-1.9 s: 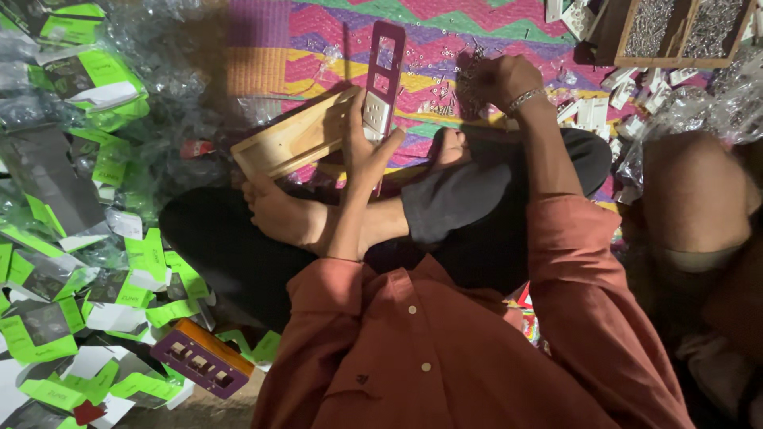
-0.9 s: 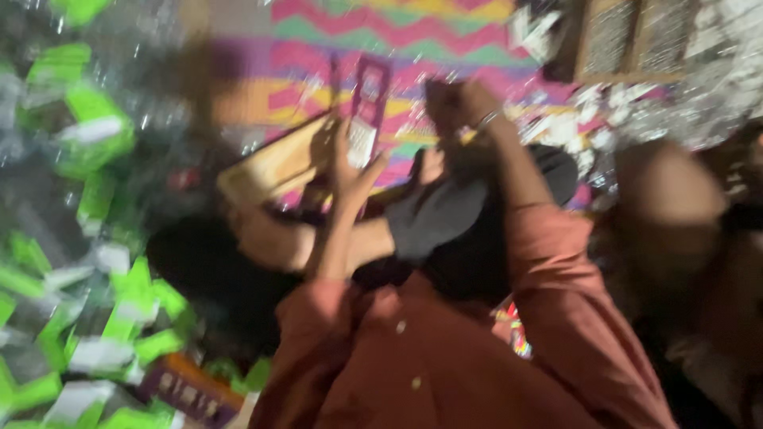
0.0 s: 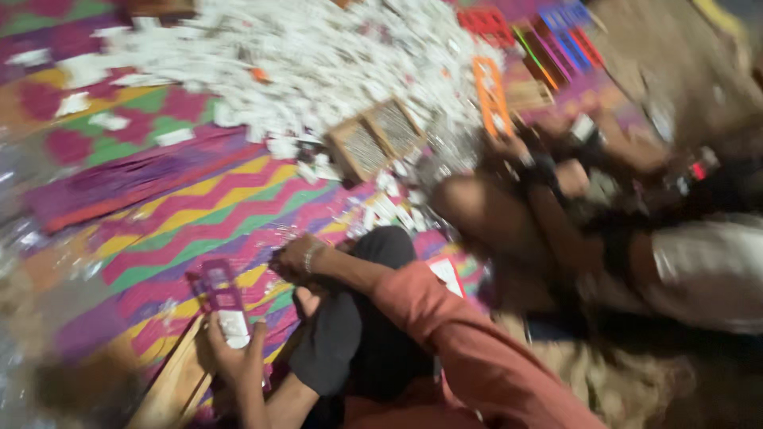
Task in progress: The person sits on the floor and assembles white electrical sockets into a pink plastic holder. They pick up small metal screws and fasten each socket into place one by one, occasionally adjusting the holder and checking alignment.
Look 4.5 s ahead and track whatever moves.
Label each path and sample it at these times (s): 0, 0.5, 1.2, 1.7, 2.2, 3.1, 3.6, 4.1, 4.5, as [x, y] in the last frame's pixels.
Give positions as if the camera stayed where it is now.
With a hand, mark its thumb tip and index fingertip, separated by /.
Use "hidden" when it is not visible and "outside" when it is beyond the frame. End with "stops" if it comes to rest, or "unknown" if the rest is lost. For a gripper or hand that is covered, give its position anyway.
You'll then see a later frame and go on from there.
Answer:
pink plastic socket holder plate: [231, 319] [228, 320] [226, 325] [222, 337] [175, 360] [211, 335] [232, 307] [223, 312] [226, 314]
left hand: [262, 321]/[215, 311] [260, 327]/[214, 312] [252, 339]/[208, 320] [246, 351]/[204, 333] [237, 353]/[193, 340] [246, 331]/[203, 335] [258, 314]/[220, 309] [251, 321]/[202, 311] [257, 319]/[209, 306]
right hand: [278, 273]/[279, 267] [277, 278]/[278, 266] [260, 278]/[265, 278] [254, 292]/[254, 285] [261, 306]/[256, 299] [233, 282]/[226, 275] [271, 249]/[268, 247] [267, 296]/[262, 291] [259, 308]/[254, 305]

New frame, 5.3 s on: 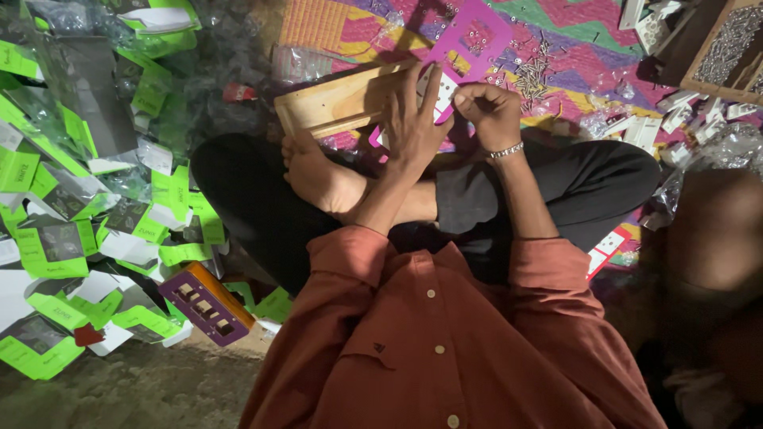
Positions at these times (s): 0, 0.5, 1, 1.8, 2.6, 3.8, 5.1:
left hand: [448, 115]/[440, 65] [448, 113]/[441, 68] [440, 118]/[435, 74] [438, 118]/[435, 96] [442, 114]/[443, 100] [444, 126]/[440, 109] [436, 103]/[440, 95]
right hand: [458, 99]/[458, 96] [464, 96]/[465, 96] [445, 104]/[448, 100] [437, 102]/[443, 98] [441, 99]/[453, 87] [518, 51]/[524, 45] [451, 98]/[453, 88]

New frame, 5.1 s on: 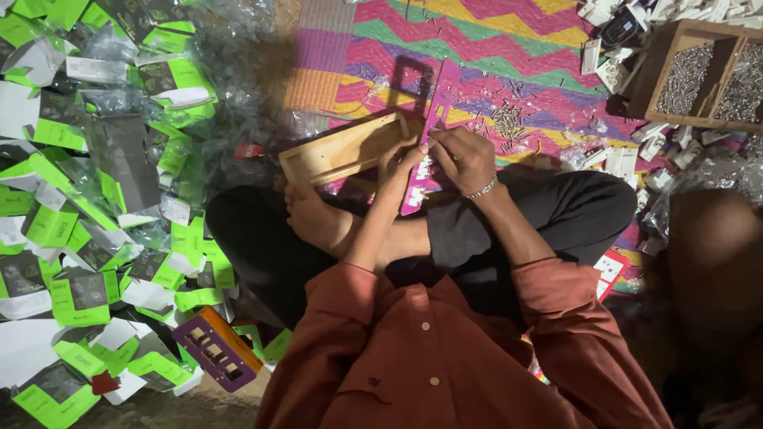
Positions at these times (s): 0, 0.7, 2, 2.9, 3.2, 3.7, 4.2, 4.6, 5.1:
pink plastic socket holder plate: [428, 138] [422, 141] [399, 141] [399, 144] [401, 147] [408, 133] [416, 133] [415, 133] [423, 133]
left hand: [423, 149]/[427, 142] [423, 149]/[423, 137] [397, 148]/[397, 135] [401, 153]/[402, 137] [396, 149]/[396, 133] [402, 146]/[403, 129] [409, 143]/[412, 125] [411, 143]/[414, 126] [416, 143]/[417, 124]
right hand: [434, 144]/[434, 135] [431, 138]/[441, 136] [429, 136]/[445, 121] [412, 137]/[425, 121] [410, 126]/[417, 121] [419, 132]/[428, 123] [423, 128]/[431, 122] [423, 126]/[431, 119] [429, 123]/[434, 116]

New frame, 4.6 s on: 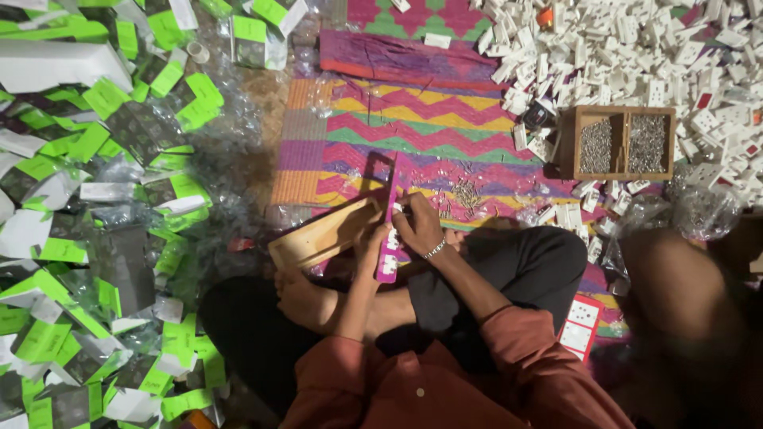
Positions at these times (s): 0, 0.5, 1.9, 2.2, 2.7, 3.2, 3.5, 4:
pink plastic socket holder plate: [391, 217] [398, 216] [371, 213] [377, 214] [393, 216] stops
white rectangular switch module: [520, 137] [520, 137] [520, 138] [497, 134] [407, 207] [393, 201] stops
left hand: [389, 226]/[389, 211] [393, 226]/[393, 209] [389, 240]/[366, 199] [393, 239]/[368, 197] [404, 246]/[390, 201] stops
right hand: [397, 211]/[402, 205] [401, 208]/[405, 202] [514, 142]/[524, 132] [499, 139]/[505, 136] [419, 213]/[418, 206] [460, 186]/[460, 184] [441, 205]/[439, 196] [440, 219]/[447, 210]

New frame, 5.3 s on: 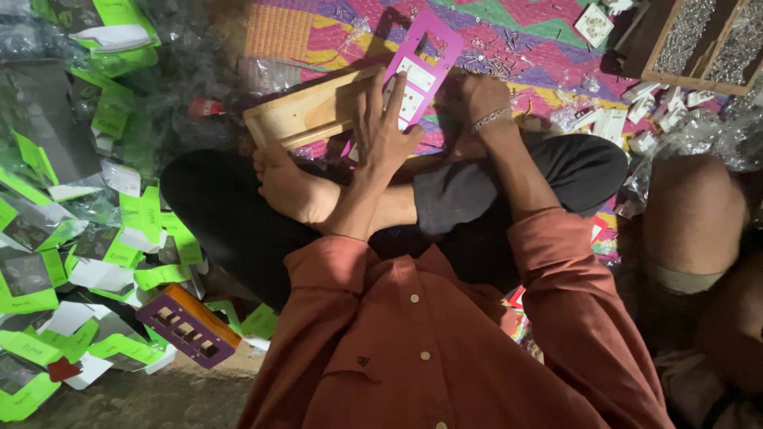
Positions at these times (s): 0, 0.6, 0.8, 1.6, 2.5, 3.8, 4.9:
pink plastic socket holder plate: [407, 91] [409, 94] [412, 96] [422, 96] [407, 101] [406, 87] [402, 92]
white rectangular switch module: [416, 74] [418, 80] [423, 85] [435, 88] [415, 69] [418, 74] [406, 73]
left hand: [417, 126]/[401, 72] [421, 135]/[419, 82] [425, 140]/[427, 86] [423, 137]/[424, 78] [408, 115]/[411, 78] [420, 121]/[408, 61] [417, 118]/[390, 65]
right hand: [459, 88]/[470, 85] [442, 84]/[445, 72] [435, 86]/[439, 74] [476, 52]/[495, 19] [435, 89]/[451, 80] [446, 79]/[455, 69] [454, 89]/[457, 77]

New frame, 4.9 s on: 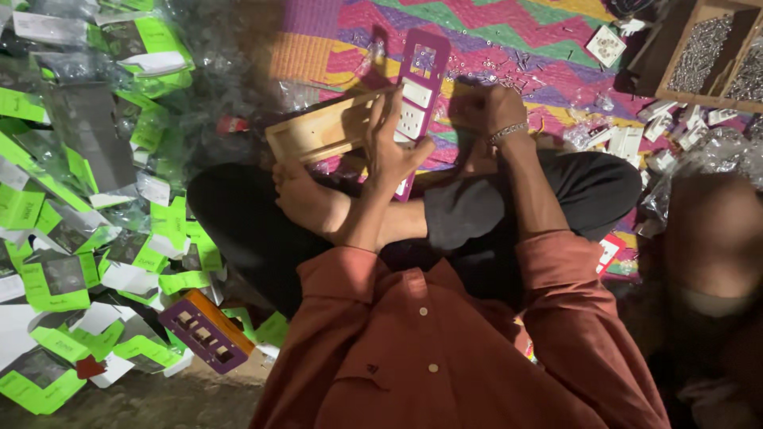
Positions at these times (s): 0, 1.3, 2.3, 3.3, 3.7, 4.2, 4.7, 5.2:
white rectangular switch module: [416, 93] [428, 92] [424, 89] [429, 92] [432, 92] stops
left hand: [427, 136]/[400, 86] [409, 121]/[436, 117] [401, 121]/[429, 112] [410, 124]/[437, 123] [414, 128]/[438, 124] [413, 130]/[437, 128] [414, 129]/[437, 125] [416, 131]/[433, 131]
right hand: [465, 108]/[469, 96] [445, 101]/[445, 91] [454, 101]/[450, 90] [449, 109]/[453, 94] [445, 96]/[452, 95] [445, 97]/[450, 100] [446, 100]/[449, 101] [446, 95]/[452, 111]

